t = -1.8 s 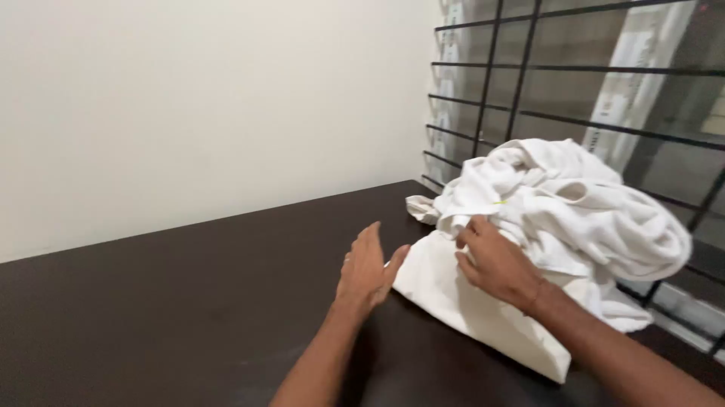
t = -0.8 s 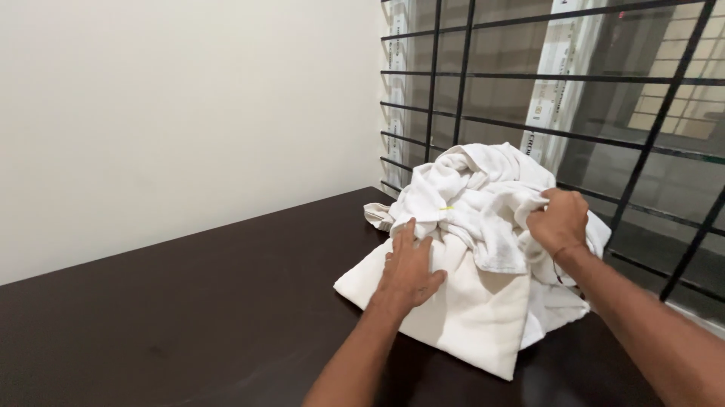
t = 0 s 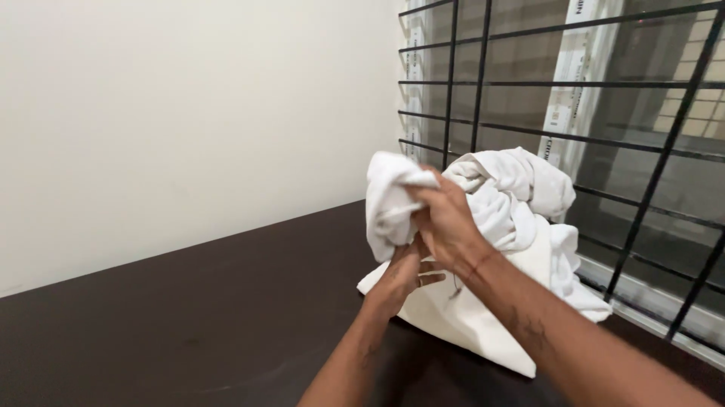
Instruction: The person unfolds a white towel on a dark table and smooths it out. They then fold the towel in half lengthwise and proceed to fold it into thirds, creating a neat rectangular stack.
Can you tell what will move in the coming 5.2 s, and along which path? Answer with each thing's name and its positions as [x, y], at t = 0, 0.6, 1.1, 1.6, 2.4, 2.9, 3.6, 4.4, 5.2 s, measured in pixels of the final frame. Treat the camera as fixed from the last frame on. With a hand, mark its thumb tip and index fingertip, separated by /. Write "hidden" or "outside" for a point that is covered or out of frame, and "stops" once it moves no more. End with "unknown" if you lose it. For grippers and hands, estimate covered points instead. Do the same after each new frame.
white towel: [481, 203] [431, 204] [367, 235] [294, 340] outside [269, 392] [286, 354] [219, 385] [229, 381]
left hand: [423, 230]/[434, 234] [345, 219]/[354, 202] [286, 197]/[315, 189] [157, 311]/[199, 303] [138, 403]/[56, 394] outside/[198, 364] outside outside outside
right hand: [410, 181]/[403, 166] [433, 226]/[420, 232] [465, 223]/[443, 228] [375, 251]/[372, 237] outside/[249, 403] [303, 295]/[346, 290] [213, 266]/[246, 242] [195, 326]/[239, 325] [206, 332]/[251, 305]

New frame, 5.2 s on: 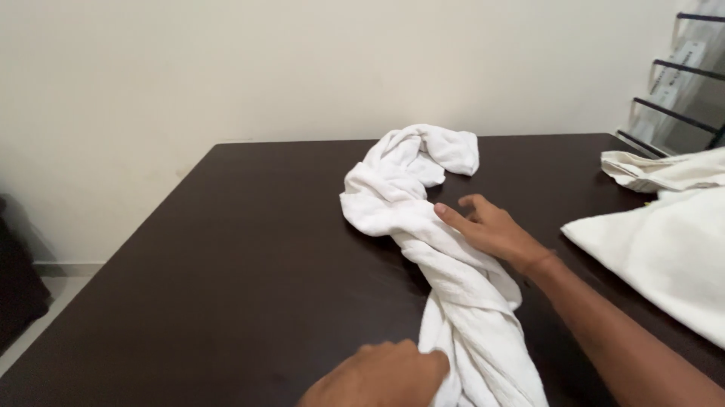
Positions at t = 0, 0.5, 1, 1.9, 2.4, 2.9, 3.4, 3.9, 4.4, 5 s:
white towel: [447, 266] [449, 250] [449, 233] [454, 234] [445, 235] [414, 245] [389, 257] [412, 265] [403, 257] [407, 265]
left hand: outside/[428, 370] [486, 353]/[434, 281] [429, 229]/[392, 210] [480, 309]/[478, 286] [438, 251]/[449, 258] [350, 276]/[325, 256] [274, 271]/[258, 233] [360, 323]/[322, 268] [250, 321]/[232, 268] [303, 304]/[278, 270]
right hand: [437, 214]/[465, 206] [472, 251]/[478, 232] [471, 262]/[501, 225] [508, 257]/[503, 282] [513, 247]/[469, 249] [454, 306]/[501, 290] [435, 319]/[453, 309] [534, 259]/[526, 265] [587, 268]/[590, 262] [556, 263]/[582, 240]

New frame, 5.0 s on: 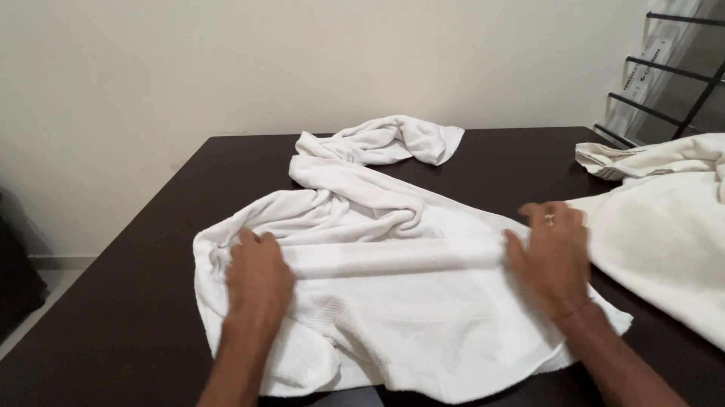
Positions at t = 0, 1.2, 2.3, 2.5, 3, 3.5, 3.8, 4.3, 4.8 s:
white towel: [379, 237] [357, 268] [355, 245] [358, 241] [351, 215] [365, 218] [380, 217] [400, 219] [395, 221]
left hand: [289, 271]/[267, 243] outside/[176, 318] [279, 268]/[287, 257] [322, 236]/[326, 222] [324, 167]/[311, 188] [341, 165]/[333, 176] [386, 183]/[410, 151] [383, 193]/[372, 168] [324, 189]/[320, 175]
right hand: [506, 235]/[529, 216] [496, 323]/[507, 264] [447, 258]/[463, 259] [403, 219]/[406, 217] [381, 206]/[394, 201] [382, 207]/[375, 222] [432, 163]/[411, 178] [465, 176]/[480, 171] [496, 188]/[516, 173]

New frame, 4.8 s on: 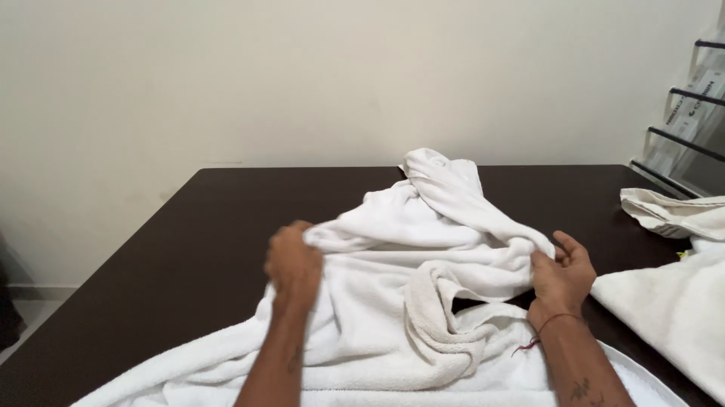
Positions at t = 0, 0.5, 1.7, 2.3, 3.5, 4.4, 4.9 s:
white towel: [402, 294] [391, 294] [393, 308] [396, 320] [399, 317] [391, 300] [387, 298]
left hand: [313, 250]/[310, 232] [290, 248]/[284, 253] [319, 238]/[317, 222] [378, 274]/[355, 272] [356, 257]/[337, 255] [343, 283]/[329, 269] [341, 251]/[318, 224]
right hand: [531, 255]/[557, 236] [525, 262]/[505, 251] [496, 257]/[490, 262] [437, 305]/[453, 291] [519, 236]/[509, 243] [470, 231]/[469, 233] [453, 250]/[463, 253]

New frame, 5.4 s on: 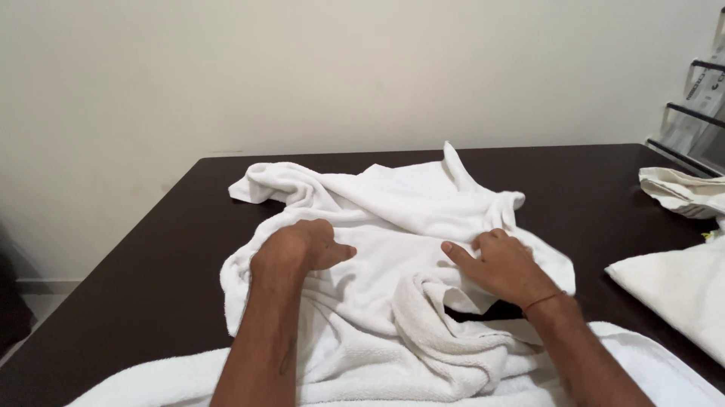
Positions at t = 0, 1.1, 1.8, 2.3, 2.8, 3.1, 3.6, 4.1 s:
left hand: [352, 255]/[327, 251] [350, 285]/[315, 253] [343, 291]/[303, 228] [289, 249]/[270, 230] [290, 267]/[250, 254] [279, 225]/[276, 246] [222, 256]/[209, 257] [328, 255]/[307, 218]
right hand: [445, 250]/[473, 262] [512, 255]/[521, 238] [444, 248]/[466, 239] [456, 256]/[486, 253] [517, 263]/[521, 236] [518, 258]/[515, 251] [538, 269]/[537, 267] [469, 243]/[477, 236]

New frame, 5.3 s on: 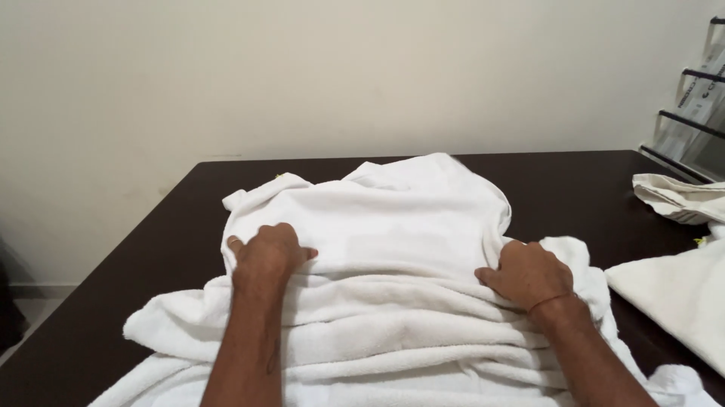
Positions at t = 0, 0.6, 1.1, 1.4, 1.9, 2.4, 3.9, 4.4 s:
white towel: [391, 300] [391, 300] [389, 303] [383, 302] [386, 286] [380, 266] [395, 316] [396, 315]
left hand: [318, 259]/[292, 262] [333, 273]/[299, 272] [353, 280]/[298, 249] [349, 265]/[293, 234] [342, 230]/[306, 200] [347, 204]/[318, 178] [366, 302]/[329, 269] [383, 315]/[335, 275]
right hand: [477, 271]/[503, 278] [453, 257]/[478, 256] [462, 271]/[493, 278] [454, 267]/[473, 265] [440, 246]/[468, 241] [429, 213]/[460, 197] [455, 248]/[469, 253] [437, 296]/[466, 259]

